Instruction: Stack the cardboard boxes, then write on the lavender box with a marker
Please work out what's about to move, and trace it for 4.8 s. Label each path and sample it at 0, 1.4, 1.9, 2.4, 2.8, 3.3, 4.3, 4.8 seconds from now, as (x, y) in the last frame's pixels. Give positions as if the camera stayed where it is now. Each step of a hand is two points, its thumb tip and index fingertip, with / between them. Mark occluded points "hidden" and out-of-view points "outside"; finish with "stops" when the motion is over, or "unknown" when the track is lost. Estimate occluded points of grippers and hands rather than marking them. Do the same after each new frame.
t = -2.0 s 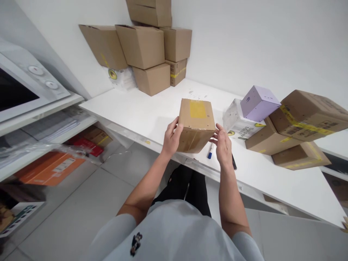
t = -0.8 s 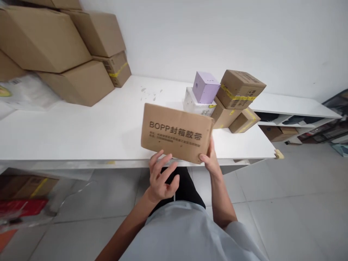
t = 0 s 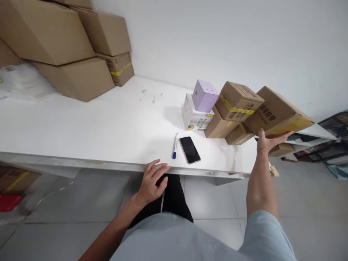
brown BOPP printed cardboard box: (276, 116) (245, 104) (205, 93) (202, 92) (203, 101) stops
lavender box: (205, 96) (191, 92) (143, 89) (139, 89) (138, 80) (138, 105) (138, 155) (143, 158)
white Super Mini box: (196, 116) (187, 113) (146, 115) (137, 111) (136, 115) stops
printed cardboard box with yellow tape band: (238, 102) (223, 95) (183, 89) (176, 87) (177, 91) stops
plain cardboard box with yellow tape patch: (219, 126) (207, 122) (174, 119) (169, 117) stops
small flat cardboard box with yellow tape: (239, 134) (225, 130) (195, 125) stops
left hand: (165, 177)/(171, 168) (180, 101)/(175, 98) unknown
right hand: (256, 131)/(291, 132) (249, 119)/(240, 119) (213, 107)/(206, 110) (215, 107)/(205, 111) (219, 134)/(215, 135) (211, 145)/(210, 147) (174, 152)/(171, 146) (175, 154)/(170, 149)

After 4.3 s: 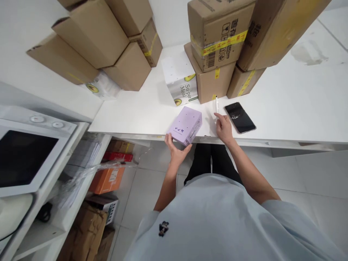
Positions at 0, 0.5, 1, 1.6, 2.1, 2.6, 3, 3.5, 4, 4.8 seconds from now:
lavender box: (185, 126) (189, 128) (191, 129) (191, 128) (192, 127) (195, 124) (198, 120) (199, 121) (188, 118) (198, 120)
white marker with blue cap: (217, 109) (218, 114) (223, 119) (222, 121) (218, 126) (219, 123) (221, 120) (221, 121) (221, 122) (242, 113)
left hand: (190, 145)/(168, 133) (182, 137)/(167, 127) (182, 135)/(175, 130) (175, 137)/(172, 130) (193, 147)/(171, 128) (203, 137)/(177, 118) (207, 138)/(190, 117) (208, 138)/(191, 122) (177, 128)/(170, 123) (191, 130)/(187, 122)
right hand: (218, 121)/(213, 114) (219, 123)/(214, 118) (219, 120)/(223, 119) (218, 120)/(218, 116) (213, 126)/(210, 121) (215, 123)/(213, 117) (216, 119)/(214, 115) (216, 120)/(214, 115) (216, 122)/(213, 117) (232, 110)/(237, 107)

